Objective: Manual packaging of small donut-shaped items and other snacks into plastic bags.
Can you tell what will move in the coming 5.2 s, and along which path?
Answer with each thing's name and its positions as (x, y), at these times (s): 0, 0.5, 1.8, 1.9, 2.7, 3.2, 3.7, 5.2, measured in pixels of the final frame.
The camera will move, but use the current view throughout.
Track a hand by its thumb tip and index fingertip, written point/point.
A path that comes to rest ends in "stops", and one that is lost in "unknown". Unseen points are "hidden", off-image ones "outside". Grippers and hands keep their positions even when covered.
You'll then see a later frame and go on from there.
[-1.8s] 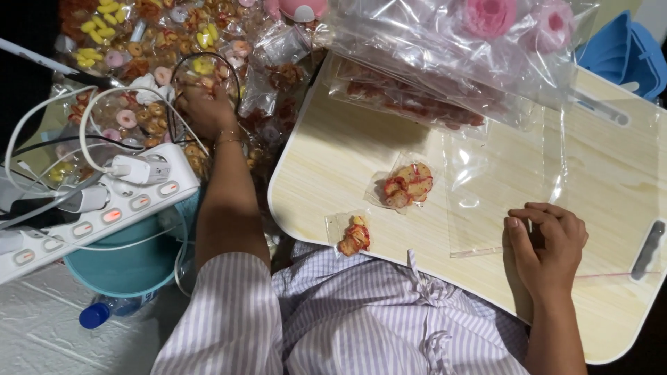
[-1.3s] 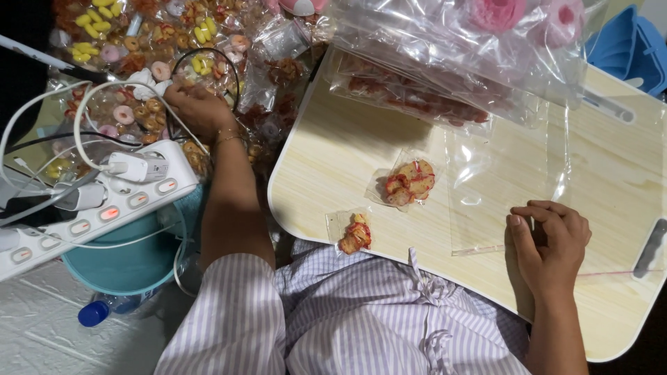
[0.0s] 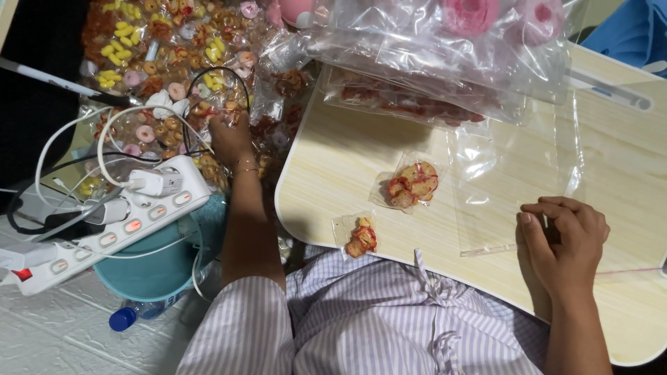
small packet of red-edged chips: hidden hidden hidden hidden (237, 100) (425, 191) stops
small packet of red-edged chips: (221, 109) (222, 94) (377, 173) stops
smaller packet of red-orange chips: (360, 237) (360, 237) (360, 237) (360, 237) (360, 237) (360, 237) (350, 216) (339, 198)
left hand: (244, 113)/(223, 117) (229, 120)/(222, 114) (222, 125)/(221, 123) (215, 129)/(212, 123) (224, 104)/(218, 100) (342, 180)/(334, 144) (337, 223)/(342, 199) (545, 311)/(591, 323)
right hand: (523, 218)/(528, 212) (517, 216)/(522, 210) (509, 219)/(516, 211) (511, 220)/(516, 210) (512, 220)/(517, 212) (501, 225)/(507, 213) (504, 236)/(516, 213) (583, 245)/(526, 229)

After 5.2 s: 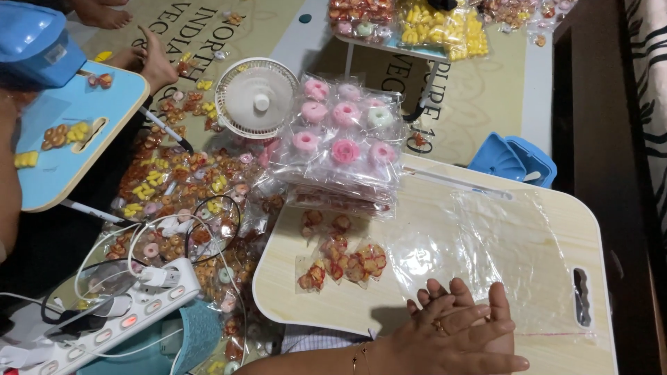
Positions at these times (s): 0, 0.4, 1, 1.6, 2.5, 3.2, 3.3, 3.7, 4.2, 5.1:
small packet of red-edged chips: (372, 259) (372, 259) (372, 259) (372, 259) (372, 259) (411, 241) (458, 232) (523, 270) (520, 269) (462, 271)
clear plastic bag: (438, 255) (438, 255) (438, 255) (438, 255) (438, 255) (438, 255) (438, 255) (428, 229) (426, 226) (437, 216)
left hand: (492, 354)/(525, 355) outside/(508, 354) outside/(486, 339) outside/(456, 320) (352, 263)/(348, 253) (373, 273)/(379, 254) (399, 278)/(402, 262) (425, 284)/(420, 277) (424, 275)/(420, 276) (427, 273)/(443, 256)
right hand: (508, 294)/(462, 285) (455, 350)/(484, 299) (507, 371)/outside outside/(382, 344) (497, 292)/(488, 285) (428, 254)/(435, 252) (472, 251)/(479, 249) (552, 292)/(559, 286) (550, 295)/(558, 286) (480, 286)/(490, 289)

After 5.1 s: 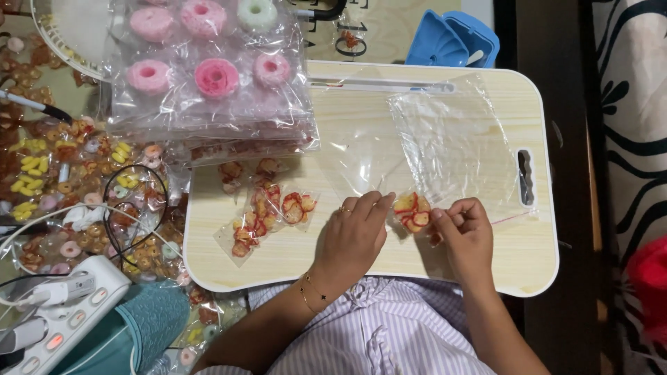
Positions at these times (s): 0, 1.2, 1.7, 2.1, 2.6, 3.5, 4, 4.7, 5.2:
small packet of red-edged chips: (412, 211) (399, 199) (397, 197) (396, 199) (396, 199) (394, 195) (364, 141) (363, 135) (359, 125)
clear plastic bag: (373, 158) (379, 157) (377, 155) (374, 159) (373, 159) (376, 161) (380, 166) (383, 188) (386, 188)
left hand: (378, 218)/(391, 197) (386, 235)/(396, 205) (384, 237)/(395, 207) (386, 236)/(397, 207) (385, 237)/(395, 208) (387, 232)/(399, 196) (392, 244)/(405, 204) (365, 207)/(347, 175) (366, 209)/(346, 179)
right hand: (436, 214)/(447, 214) (404, 227)/(402, 213) (403, 228)/(401, 215) (405, 228)/(404, 214) (405, 229)/(403, 215) (406, 241)/(397, 211) (363, 188)/(362, 153) (354, 178)/(355, 146) (355, 175)/(358, 142)

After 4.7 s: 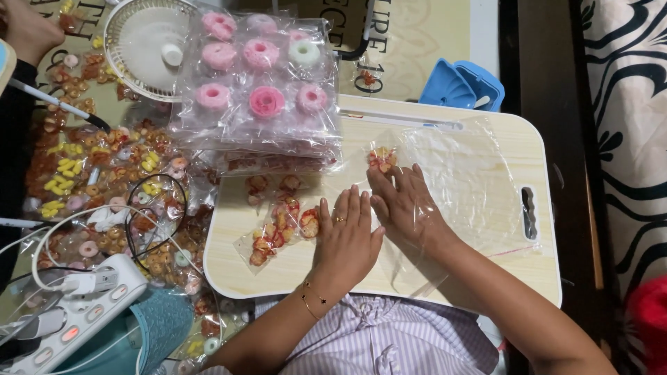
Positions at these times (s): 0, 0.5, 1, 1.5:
right hand: (370, 199)/(373, 169) (373, 196)/(377, 166) (395, 227)/(392, 191) (553, 230)/(556, 219)

